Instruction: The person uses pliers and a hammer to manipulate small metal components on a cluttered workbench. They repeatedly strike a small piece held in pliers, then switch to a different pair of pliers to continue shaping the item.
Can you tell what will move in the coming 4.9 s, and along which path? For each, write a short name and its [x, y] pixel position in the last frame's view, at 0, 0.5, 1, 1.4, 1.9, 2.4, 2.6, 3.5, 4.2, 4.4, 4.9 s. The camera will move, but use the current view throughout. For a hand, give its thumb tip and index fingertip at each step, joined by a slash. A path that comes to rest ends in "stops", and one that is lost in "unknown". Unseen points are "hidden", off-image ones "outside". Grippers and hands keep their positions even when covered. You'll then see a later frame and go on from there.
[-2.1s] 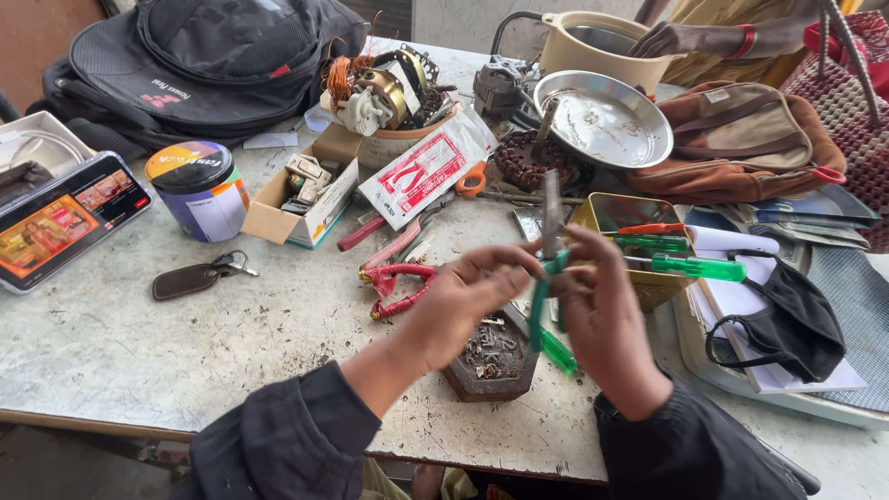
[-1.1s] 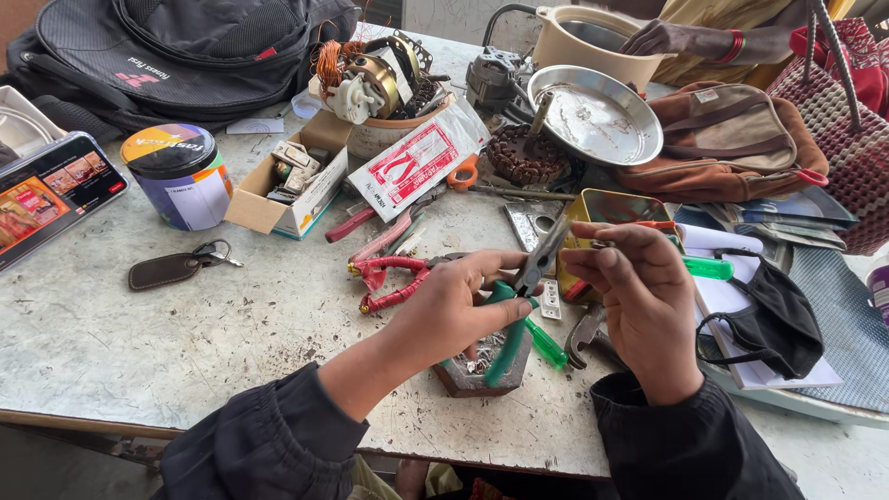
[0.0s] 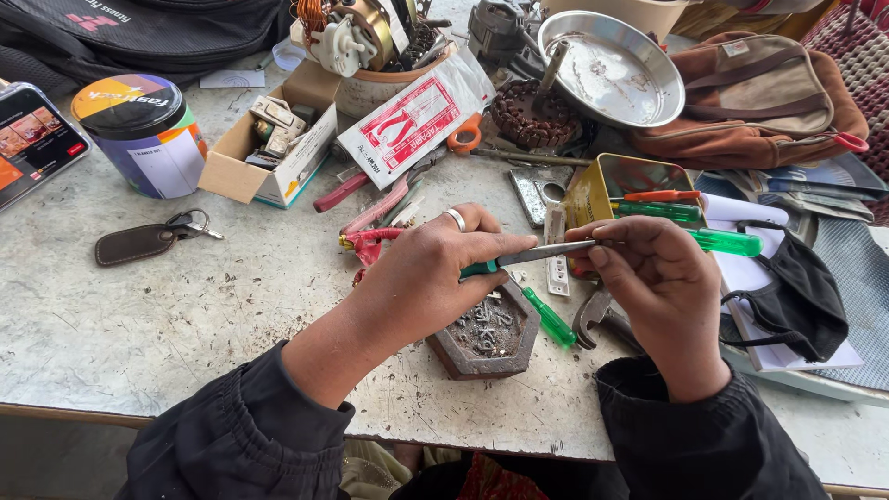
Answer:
green-handled needle-nose pliers: [497, 261] [497, 266] [492, 267] [489, 268] [418, 267] [394, 271] [393, 271] [405, 272] [424, 279] stops
claw hammer: [628, 333] [628, 333] [628, 333] [628, 333] [628, 333] [667, 394] [638, 389] [577, 315] [588, 374] [544, 369] [611, 368]
small metal piece: [596, 243] [593, 249] [593, 258] [590, 261] [499, 285] [466, 285] [463, 285] [475, 290] [486, 307] [483, 317] [485, 323]
left hand: [503, 284]/[532, 242] [513, 294]/[529, 243] [518, 300]/[512, 243] [513, 279]/[477, 264] [408, 264]/[407, 247] [366, 259]/[381, 252] [364, 261]/[378, 256] [376, 263]/[386, 261] [400, 259]/[412, 253] stops
right hand: [599, 253]/[602, 229] [597, 261]/[599, 234] [592, 270]/[595, 247] [588, 269]/[594, 243] [631, 345]/[637, 313] [667, 393]/[676, 353] [652, 405]/[659, 350] [596, 353]/[608, 284] [614, 411]/[627, 347] [584, 415]/[586, 355] [636, 428]/[646, 357]

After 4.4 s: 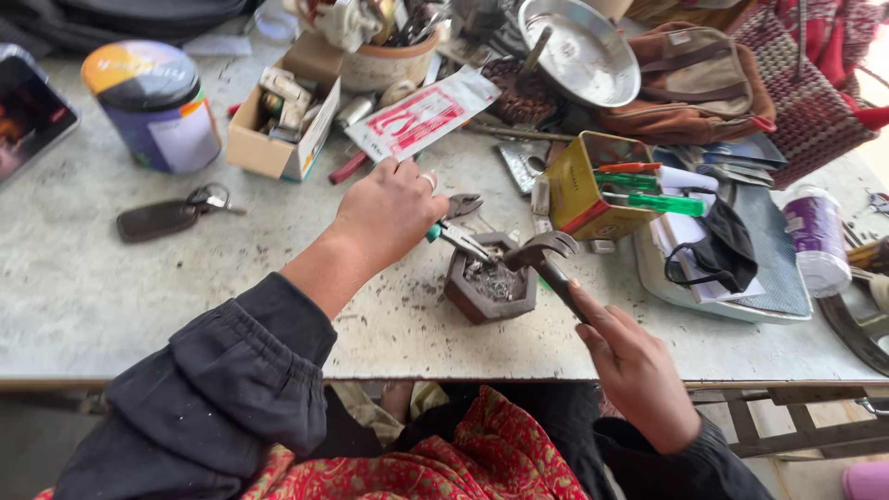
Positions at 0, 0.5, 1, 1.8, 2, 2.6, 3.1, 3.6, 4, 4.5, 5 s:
green-handled needle-nose pliers: [442, 231] [443, 232] [445, 229] [452, 226] [451, 226] [453, 232] [456, 234] [454, 237] [452, 235] [450, 231] [433, 212]
claw hammer: [568, 292] [636, 283] [677, 278] [605, 312] [580, 314] [600, 287] [599, 283] [560, 298] [567, 292] [624, 281] [588, 276]
small metal piece: [493, 262] [498, 267] [499, 260] [502, 252] [504, 259] [498, 264] [501, 268] [501, 267] [501, 268] [497, 264] [502, 237]
left hand: [415, 214]/[422, 211] [418, 212]/[428, 207] [417, 211]/[428, 206] [430, 198]/[446, 191] [437, 203]/[448, 195] [451, 201]/[454, 203] [456, 204]/[456, 205] [456, 201]/[458, 204] [457, 202]/[455, 201] [446, 199]/[447, 200] [411, 200]/[434, 184]
right hand: [584, 332]/[583, 286] [631, 332]/[638, 279] [637, 318]/[659, 260] [602, 344]/[610, 291] [588, 350]/[594, 299] [593, 325]/[599, 275] [586, 323]/[596, 270] [572, 330]/[572, 284] [577, 328]/[577, 275] [589, 323]/[600, 267] [601, 311]/[589, 263]

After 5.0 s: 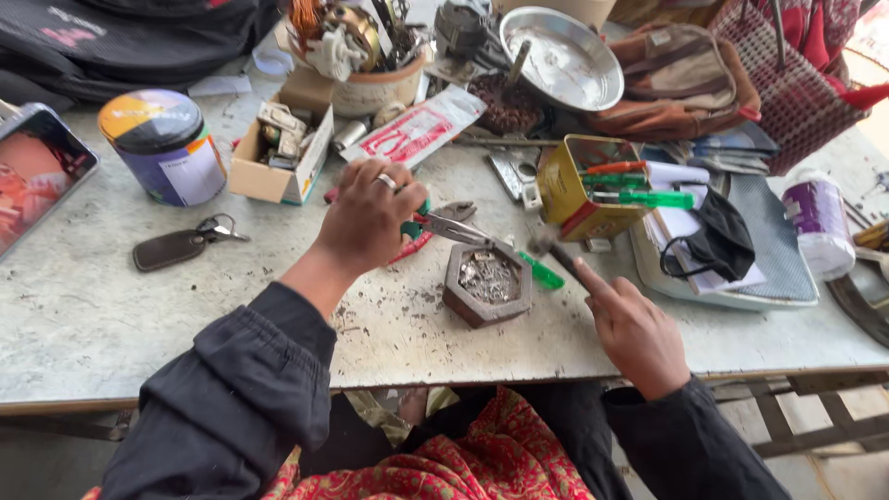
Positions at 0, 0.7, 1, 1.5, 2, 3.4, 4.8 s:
claw hammer: [579, 274] [596, 271] [603, 269] [617, 266] [617, 266] [604, 283] [604, 253]
small metal piece: [490, 242] [488, 205] [497, 230] [507, 231] [506, 231] [472, 245] [466, 243]
left hand: [401, 211]/[420, 195] [426, 230]/[422, 204] [410, 235]/[429, 206] [432, 230]/[432, 211] [419, 231]/[427, 200] [393, 203]/[396, 205] [382, 200]/[391, 200]
right hand: [596, 307]/[580, 261] [504, 232]/[498, 204] [510, 234]/[495, 236] [524, 226]/[512, 235] [520, 228]/[510, 233] [605, 307]/[614, 272] [612, 326]/[601, 274]

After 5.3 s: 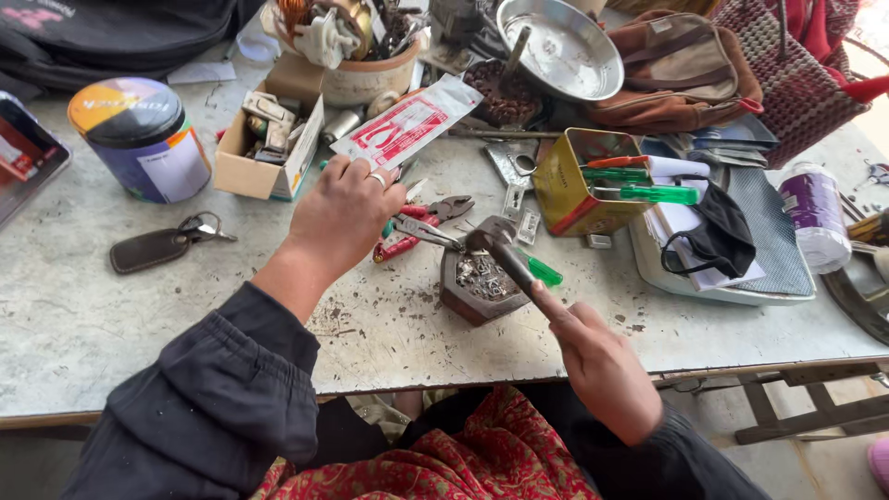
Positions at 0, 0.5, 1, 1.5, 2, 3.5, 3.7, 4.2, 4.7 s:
claw hammer: [531, 285] [569, 266] [542, 297] [556, 289] [578, 267] [584, 251] [531, 275] [584, 246] [512, 276]
small metal piece: [463, 247] [464, 247] [462, 244] [454, 237] [453, 247] [451, 239] [448, 242] [452, 234] [449, 234]
left hand: [378, 204]/[385, 203] [380, 202]/[388, 198] [378, 206]/[382, 207] [371, 196]/[385, 181] [373, 199]/[387, 187] [368, 200]/[378, 190] [370, 199]/[376, 195] [366, 195]/[387, 177] [369, 193]/[388, 172]
right hand: [578, 325]/[564, 297] [583, 323]/[570, 266] [578, 344]/[562, 312] [580, 342]/[572, 289] [593, 327]/[592, 266] [591, 322]/[582, 279] [576, 324]/[558, 284] [596, 315]/[578, 259] [560, 327]/[534, 279]

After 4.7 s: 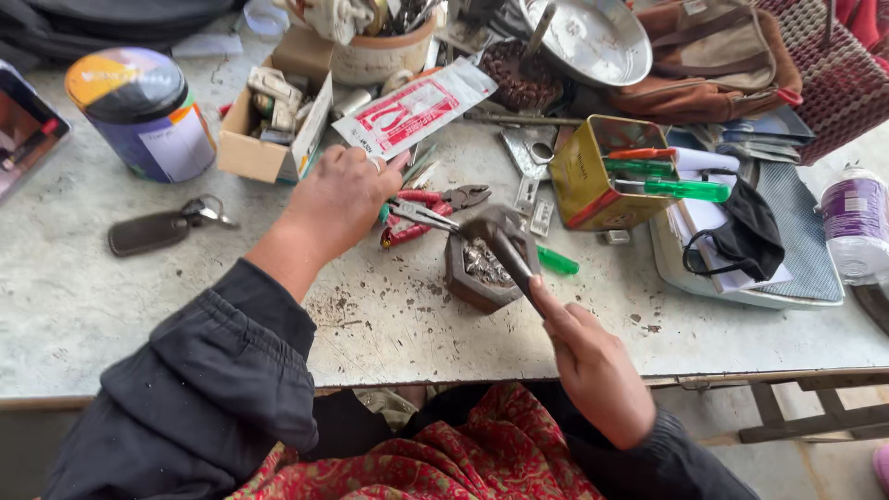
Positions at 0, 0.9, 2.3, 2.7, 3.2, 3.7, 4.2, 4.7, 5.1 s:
green-handled needle-nose pliers: [392, 207] [389, 213] [424, 224] stops
claw hammer: [525, 276] [570, 276] [636, 302] stops
small metal piece: [460, 229] [461, 237] [505, 241] stops
left hand: [378, 184]/[398, 163] [380, 195]/[388, 192] [402, 205]/[420, 201] [404, 206]/[419, 201] [405, 202]/[425, 192] [409, 205]/[419, 199] stops
right hand: [573, 330]/[548, 279] [591, 329]/[587, 285] [510, 260]/[510, 233] [512, 248]/[510, 238] [511, 256]/[504, 239] [501, 254]/[508, 227] [503, 259]/[504, 244] [510, 255]/[509, 237] [507, 255]/[516, 241]

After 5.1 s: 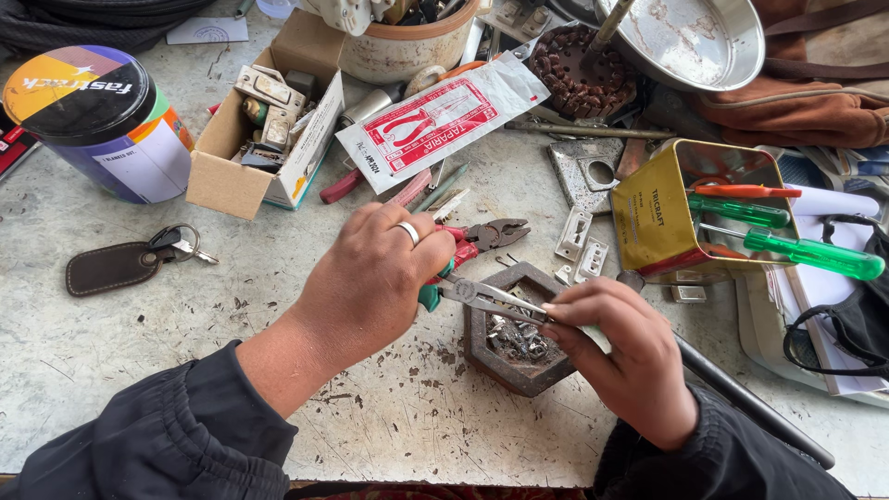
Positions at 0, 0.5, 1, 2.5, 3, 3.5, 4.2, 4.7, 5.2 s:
green-handled needle-nose pliers: [444, 286] [441, 284] [442, 292] [368, 208] [350, 192] [324, 217] [338, 215] [361, 238] [365, 240]
red-handled combination pliers: [460, 243] [460, 243] [460, 243] [410, 274] [472, 229] [446, 252] [464, 260] [519, 242] [517, 250]
small metal piece: [547, 318] [547, 316] [543, 329] [472, 179] hidden hidden hidden [419, 141] [434, 153]
left hand: [422, 258]/[438, 255] [415, 259]/[441, 248] [421, 269]/[439, 260] [406, 216]/[354, 193] [360, 202]/[357, 163] [361, 218]/[373, 237] [399, 249]/[404, 210] [419, 279]/[421, 254] [417, 268]/[417, 253]
right hand: [546, 330]/[561, 316] [564, 334]/[547, 297] [553, 341]/[546, 317] [434, 281]/[408, 259] [481, 218]/[464, 196] [482, 279]/[521, 277] [533, 326]/[454, 254] [547, 333]/[502, 238] [610, 311]/[507, 260]

